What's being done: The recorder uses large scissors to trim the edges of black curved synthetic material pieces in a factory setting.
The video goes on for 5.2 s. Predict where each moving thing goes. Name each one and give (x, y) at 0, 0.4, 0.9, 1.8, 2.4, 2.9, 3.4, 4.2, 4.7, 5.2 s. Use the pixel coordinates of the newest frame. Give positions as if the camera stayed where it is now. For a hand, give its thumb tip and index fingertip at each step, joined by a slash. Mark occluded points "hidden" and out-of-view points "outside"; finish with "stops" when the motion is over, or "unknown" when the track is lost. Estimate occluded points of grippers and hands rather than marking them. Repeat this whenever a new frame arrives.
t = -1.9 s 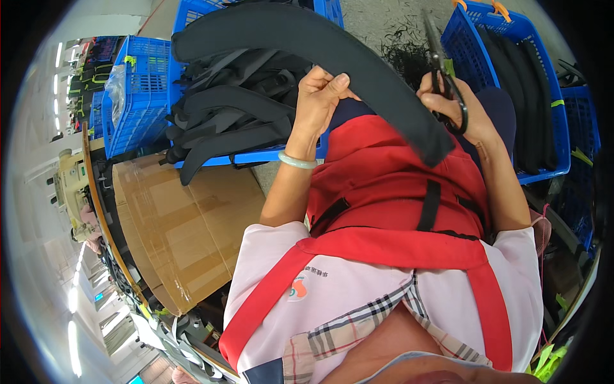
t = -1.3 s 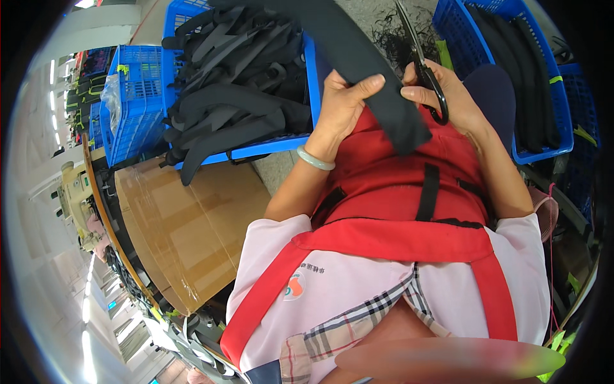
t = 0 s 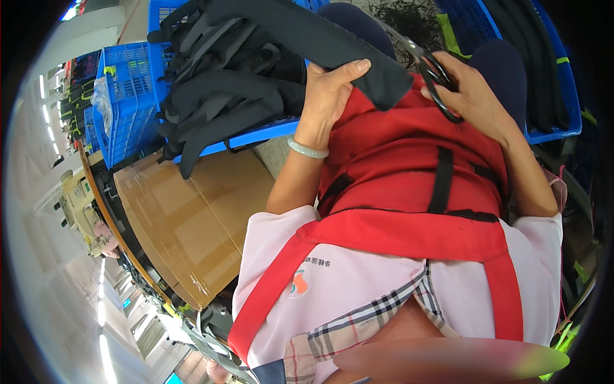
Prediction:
black curved padded strap: (297, 27) (293, 26) (297, 28) (300, 27) (302, 27) (300, 28) (302, 30) (313, 28) (314, 30) (323, 31)
large black-handled scissors: (424, 62) (425, 85) (421, 89) (423, 84) (424, 83) (406, 79) (409, 77) (410, 76) (404, 66) (404, 59)
left hand: (365, 65)/(357, 50) (366, 68)/(359, 54) (367, 69)/(361, 56) (360, 62)/(355, 49) (357, 61)/(352, 48) (366, 69)/(360, 55) (370, 74)/(363, 58) (357, 60)/(352, 47) (363, 55)/(356, 45) (355, 54)/(350, 43)
right hand: (420, 93)/(428, 78) (431, 129)/(439, 92) (425, 131)/(432, 99) (419, 109)/(429, 95) (425, 123)/(434, 90) (407, 113)/(418, 82) (411, 99)/(417, 85) (411, 98)/(416, 83) (411, 92)/(411, 61) (420, 89)/(417, 69)

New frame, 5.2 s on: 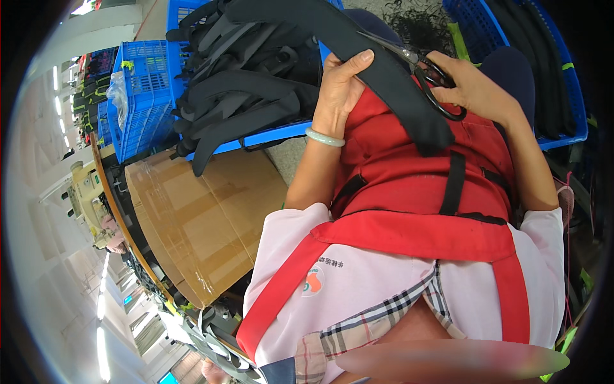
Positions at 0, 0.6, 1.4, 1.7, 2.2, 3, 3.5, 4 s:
black curved padded strap: (341, 34) (342, 42) (340, 42) (340, 44) (345, 45) (332, 39) (332, 39) (333, 43)
large black-handled scissors: (416, 63) (413, 73) (413, 74) (414, 77) (416, 78) (412, 72) stops
right hand: (432, 92)/(429, 73) (414, 110)/(424, 80) (410, 108)/(425, 85) (412, 112)/(425, 82) (416, 117)/(431, 86) (406, 100)/(422, 80) (410, 106)/(425, 75) (408, 107)/(424, 77)

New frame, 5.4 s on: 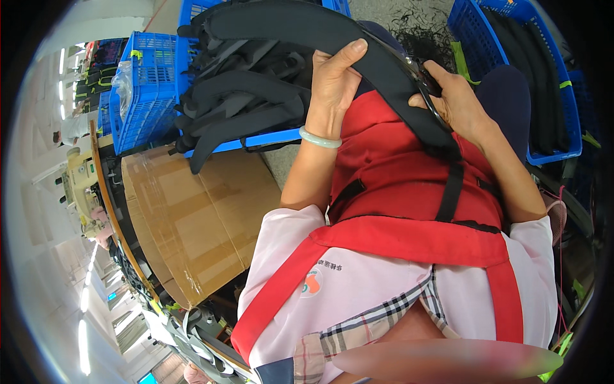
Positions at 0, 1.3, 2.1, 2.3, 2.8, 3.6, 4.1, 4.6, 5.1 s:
black curved padded strap: (336, 34) (345, 17) outside outside outside (383, 141) (368, 144) stops
large black-handled scissors: (415, 70) (424, 61) (439, 44) (443, 47) (441, 45) (467, 37) (451, 53) (433, 80) (436, 77)
left hand: (364, 46)/(357, 35) (385, 37)/(376, 27) (390, 12)/outside (391, 11)/outside (397, 13)/(389, 2) (398, 137)/(391, 120) (405, 57)/(406, 54) (395, 51)/(394, 48) (402, 55)/(399, 51)
right hand: (408, 103)/(421, 80) (415, 90)/(427, 78) (430, 90)/(441, 56) (432, 85)/(445, 59) (431, 82)/(443, 66) (439, 50)/(447, 45) (440, 81)/(453, 71) (422, 116)/(445, 92) (427, 107)/(446, 88)

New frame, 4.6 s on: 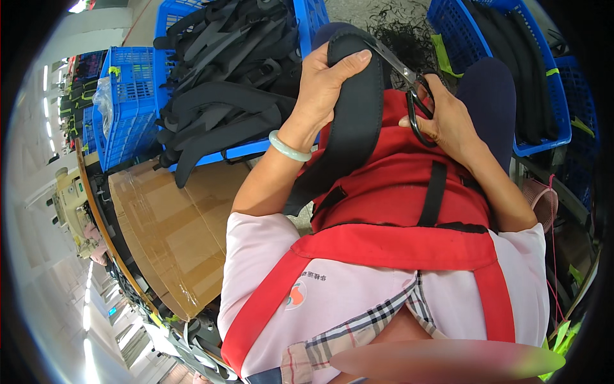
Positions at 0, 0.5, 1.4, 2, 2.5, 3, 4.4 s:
black curved padded strap: (345, 154) (347, 153) (366, 154) (375, 158) (378, 162) (382, 163) (347, 158)
large black-handled scissors: (412, 82) (415, 78) (464, 91) (483, 86) (487, 79) (481, 70) (402, 78)
left hand: (368, 56)/(368, 53) (376, 60)/(373, 55) (420, 91)/(419, 75) (442, 112)/(445, 92) (448, 125)/(455, 101) (452, 131)/(459, 111) (351, 52)/(352, 48)
right hand: (401, 120)/(425, 93) (405, 111)/(425, 88) (457, 123)/(477, 103) (483, 124)/(496, 89) (495, 116)/(498, 71) (500, 100)/(491, 48) (389, 106)/(414, 87)

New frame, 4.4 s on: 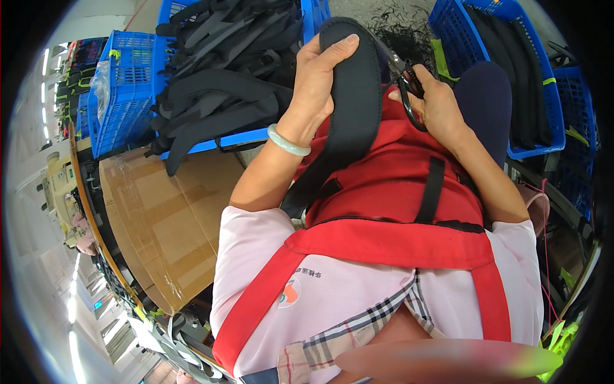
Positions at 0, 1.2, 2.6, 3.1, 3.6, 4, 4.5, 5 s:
black curved padded strap: (345, 144) (292, 19) (309, 28) (304, 25) (307, 20) (303, 18) (304, 22) (310, 24)
large black-handled scissors: (402, 72) (426, 68) (409, 98) (402, 95) (398, 87) (395, 83) (397, 86) (394, 80)
left hand: (355, 41)/(356, 37) (367, 60)/(358, 42) (359, 72)/(353, 56) (363, 73)/(358, 59) (358, 66)/(353, 54) (349, 63)/(343, 52) (354, 65)/(346, 52) (354, 61)/(347, 47)
right hand: (388, 97)/(413, 82) (397, 86)/(405, 80) (402, 127)/(418, 110) (393, 127)/(412, 106) (395, 109)/(404, 93) (395, 115)/(404, 89) (398, 103)/(405, 90) (396, 109)/(402, 80)

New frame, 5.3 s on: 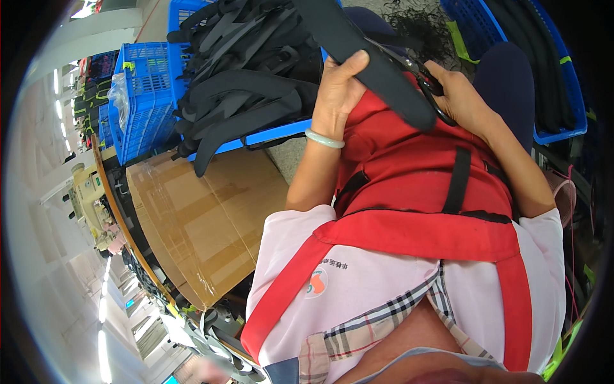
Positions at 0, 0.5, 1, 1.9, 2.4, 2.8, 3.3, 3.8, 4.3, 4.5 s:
black curved padded strap: (326, 23) (328, 22) (335, 25) (323, 26) (325, 28) (324, 28) (328, 30) (330, 31) (333, 36) (326, 42)
left hand: (367, 54)/(361, 42) (374, 52)/(365, 38) (367, 48)/(360, 38) (367, 58)/(359, 44) (365, 55)/(357, 42) (372, 58)/(363, 45) (372, 59)/(364, 48) (377, 59)/(366, 47) (370, 67)/(367, 55) (342, 57)/(339, 43)
right hand: (419, 93)/(427, 80) (416, 89)/(419, 64) (420, 102)/(426, 72) (423, 104)/(427, 70) (427, 105)/(432, 69) (423, 100)/(423, 73) (428, 104)/(430, 71) (420, 93)/(424, 73) stops

